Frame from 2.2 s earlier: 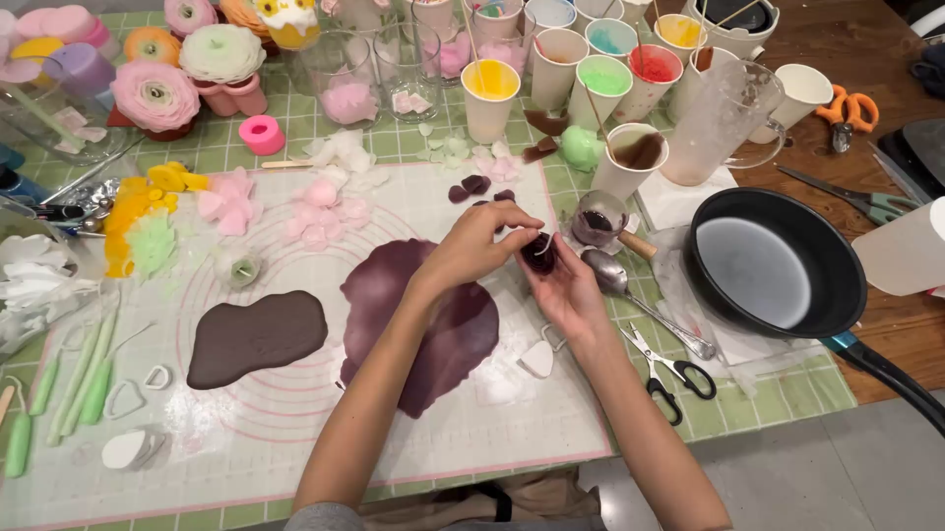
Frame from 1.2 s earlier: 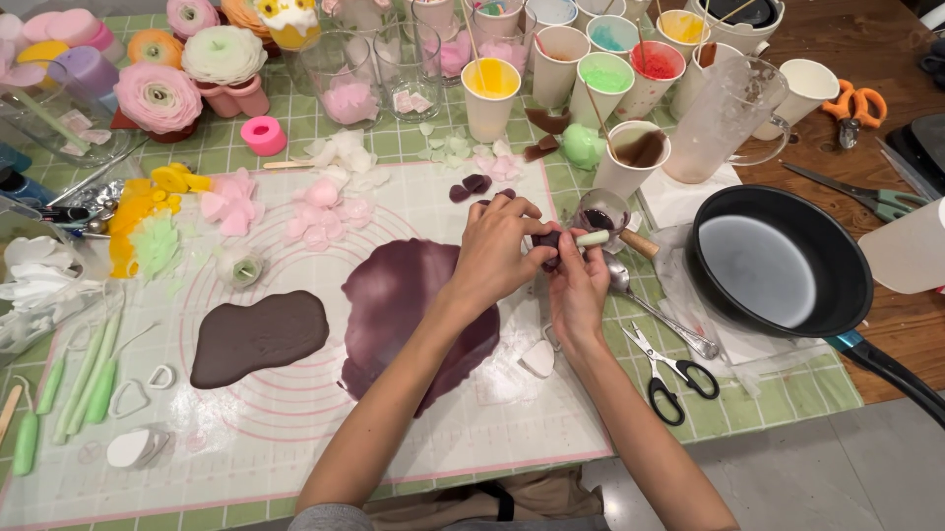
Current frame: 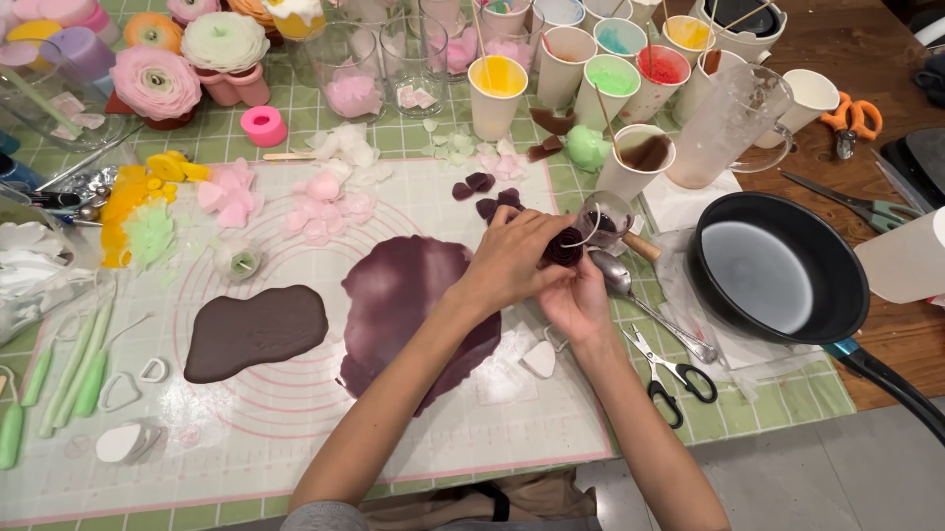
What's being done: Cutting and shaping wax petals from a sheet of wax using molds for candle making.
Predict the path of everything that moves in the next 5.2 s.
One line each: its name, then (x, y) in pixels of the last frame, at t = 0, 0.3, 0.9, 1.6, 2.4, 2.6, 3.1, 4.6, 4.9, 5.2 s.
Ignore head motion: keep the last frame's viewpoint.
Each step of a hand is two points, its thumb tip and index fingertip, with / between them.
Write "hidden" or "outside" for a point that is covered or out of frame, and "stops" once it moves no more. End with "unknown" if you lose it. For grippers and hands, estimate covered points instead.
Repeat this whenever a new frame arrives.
dark purple wax flower with wick: (564, 245) (567, 243) (528, 220) (565, 249) (562, 248) (566, 247) (574, 244) (465, 235) stops
left hand: (566, 279)/(569, 218) (568, 288)/(576, 200) (537, 256)/(542, 206) (544, 237)/(548, 218) (545, 240)/(554, 225) (554, 246)/(558, 228) (572, 274)/(580, 212) (469, 263)/(440, 212) (472, 261)/(451, 211) (483, 265)/(446, 203)
right hand: (578, 239)/(561, 234) (575, 242)/(555, 236) (529, 259)/(554, 234) (537, 257)/(570, 216) (537, 255)/(561, 222) (539, 255)/(566, 223) (549, 252)/(616, 202) (467, 256)/(478, 201) (470, 254)/(481, 204) (474, 255)/(481, 215)

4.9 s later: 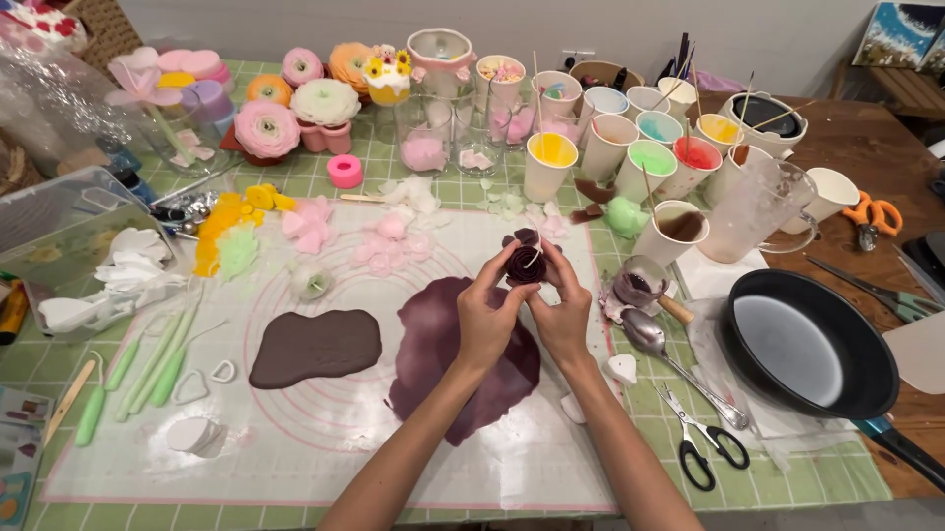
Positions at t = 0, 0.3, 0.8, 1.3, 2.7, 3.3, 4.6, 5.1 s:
dark purple wax flower with wick: (527, 264) (522, 263) (519, 259) (528, 259) (542, 261) (595, 247) (523, 284) (530, 291)
left hand: (530, 285)/(516, 242) (539, 291)/(513, 235) (532, 282)/(514, 238) (538, 284)/(515, 235) (538, 296)/(523, 228) (521, 283)/(514, 234) (533, 313)/(531, 266) (550, 315)/(542, 265)
right hand: (526, 283)/(541, 240) (527, 285)/(538, 250) (527, 286)/(525, 264) (531, 282)/(541, 264) (535, 281)/(537, 259) (576, 255)/(595, 261) (517, 312)/(515, 278) (522, 313)/(519, 289)

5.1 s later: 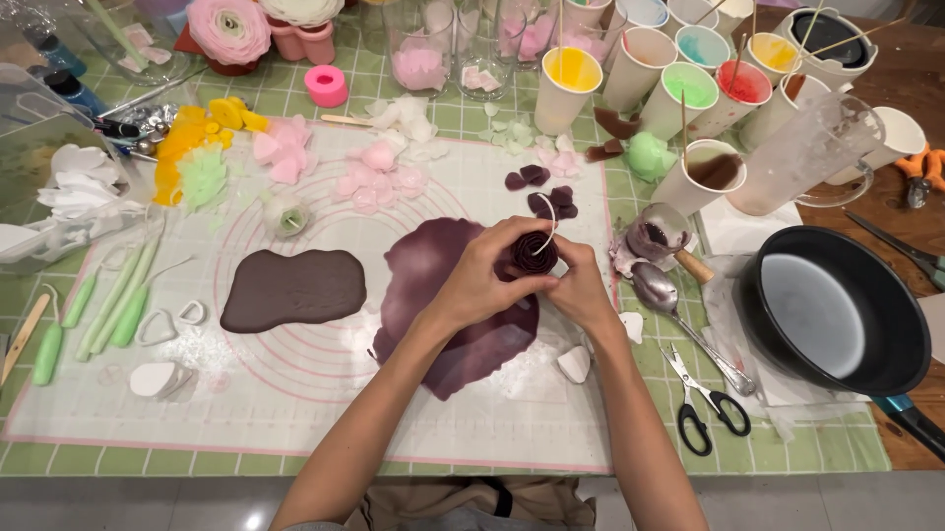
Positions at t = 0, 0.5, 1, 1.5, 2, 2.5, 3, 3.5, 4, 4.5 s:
dark purple wax flower with wick: (534, 252) (535, 255) (536, 257) (537, 257) (532, 251) (488, 136) (484, 147) (481, 149) (481, 165) (481, 165)
left hand: (553, 285)/(550, 226) (554, 287)/(550, 227) (555, 290)/(550, 225) (550, 290)/(550, 222) (537, 275)/(546, 221) (476, 152)/(491, 122) (463, 147)/(485, 134) (463, 150)/(482, 138) (428, 177)/(438, 132) (491, 331)/(496, 316)
right hand: (523, 274)/(523, 247) (525, 273)/(525, 243) (527, 272)/(528, 241) (532, 262)/(538, 221) (535, 260)/(545, 217) (586, 205)/(572, 202) (574, 211)/(564, 214) (565, 226)/(571, 231) (614, 271)/(628, 275) (671, 352)/(670, 324)

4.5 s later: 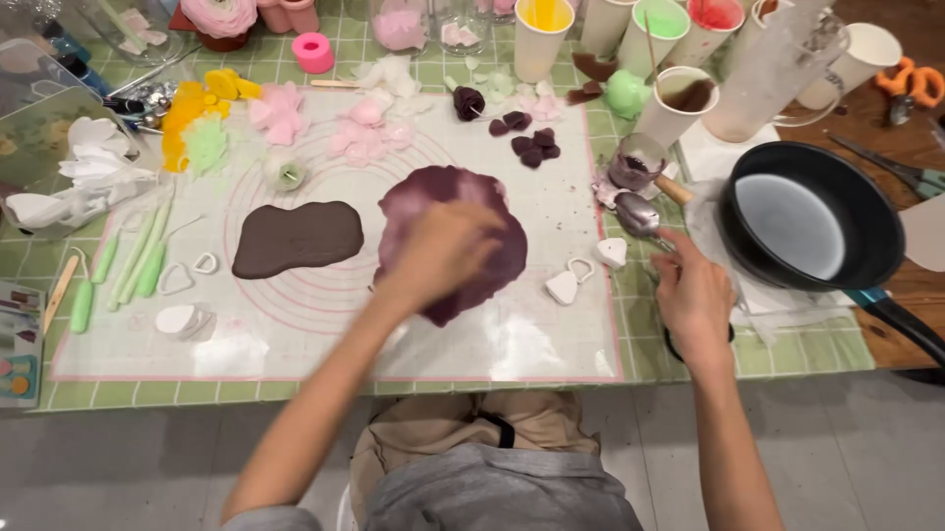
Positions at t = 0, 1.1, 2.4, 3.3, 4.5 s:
small white petal outline cutter: (580, 270) (544, 250) (486, 161) (494, 175) (353, 140)
white petal press mold: (611, 252) (284, 219) (299, 278) stops
left hand: (492, 244)/(496, 230) (262, 223)/(270, 203) (467, 151)/(474, 153) (480, 165)/(490, 160) (382, 144)/(372, 125)
right hand: (664, 260)/(663, 234) (530, 266)/(530, 220) (498, 168)/(493, 159) (500, 178)/(497, 178) (573, 164)/(561, 160)

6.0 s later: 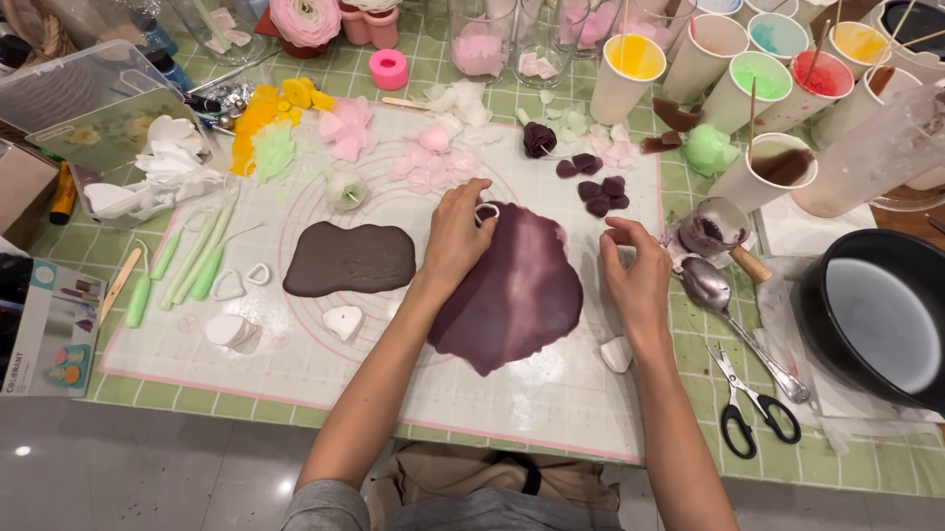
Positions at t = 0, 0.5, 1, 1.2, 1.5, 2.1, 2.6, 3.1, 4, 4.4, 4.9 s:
small white petal outline cutter: (486, 212) (486, 218) (482, 214) (483, 211) (484, 213) (480, 212) (484, 215) (480, 217) (466, 183) (312, 141) (300, 171)
white petal press mold: (343, 322) (343, 322) (343, 322) (343, 322) (343, 322) (343, 322) (343, 322) (343, 322) (343, 322) (343, 322) (325, 330)
left hand: (492, 220)/(487, 182) (480, 205)/(476, 186) (475, 214)/(476, 195) (481, 220)/(481, 197) (478, 221)/(477, 200) (477, 216)/(468, 205) (483, 216)/(474, 190) (475, 229)/(478, 208) (467, 183)/(473, 169) (311, 140)/(305, 123) (298, 167)/(298, 148)
right hand: (607, 239)/(609, 220) (590, 239)/(590, 226) (496, 223)/(496, 204) (489, 223)/(491, 202) (487, 224)/(491, 201) (481, 223)/(486, 206) (501, 209)/(504, 188) (525, 212)/(520, 196) (513, 217)/(514, 200) (320, 356)/(325, 308) (324, 328)/(326, 316)

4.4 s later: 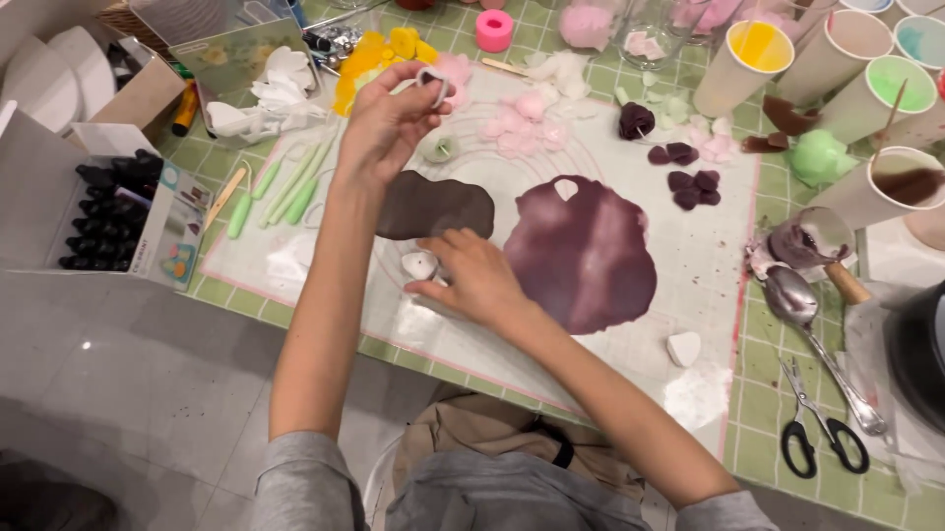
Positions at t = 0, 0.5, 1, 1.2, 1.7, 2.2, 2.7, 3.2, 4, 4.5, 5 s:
small white petal outline cutter: (433, 87) (420, 112) (388, 162) (377, 202) (396, 210) (575, 183) (641, 199) (648, 205) (604, 206) (592, 186) (601, 206)
white petal press mold: (419, 265) (413, 268) (407, 266) (407, 266) (401, 277) (629, 231) (661, 242) (668, 240) (671, 240) (650, 231) (638, 230)
left hand: (433, 85)/(428, 70) (420, 108)/(421, 90) (387, 164)/(389, 149) (377, 204)/(378, 194) (397, 214)/(396, 201) (579, 185)/(579, 173) (643, 195)/(642, 186) (646, 201)/(650, 188) (607, 194)/(634, 183) (625, 201)/(619, 202) (627, 224)/(617, 221)
right hand: (410, 288)/(419, 245) (413, 266)/(416, 255) (439, 267)/(444, 264) (439, 300)/(434, 260) (395, 286)/(411, 261) (649, 220)/(622, 190) (661, 202)/(639, 213) (664, 202)/(642, 205) (675, 201)/(658, 209) (672, 215)/(646, 201) (658, 210)/(622, 209)

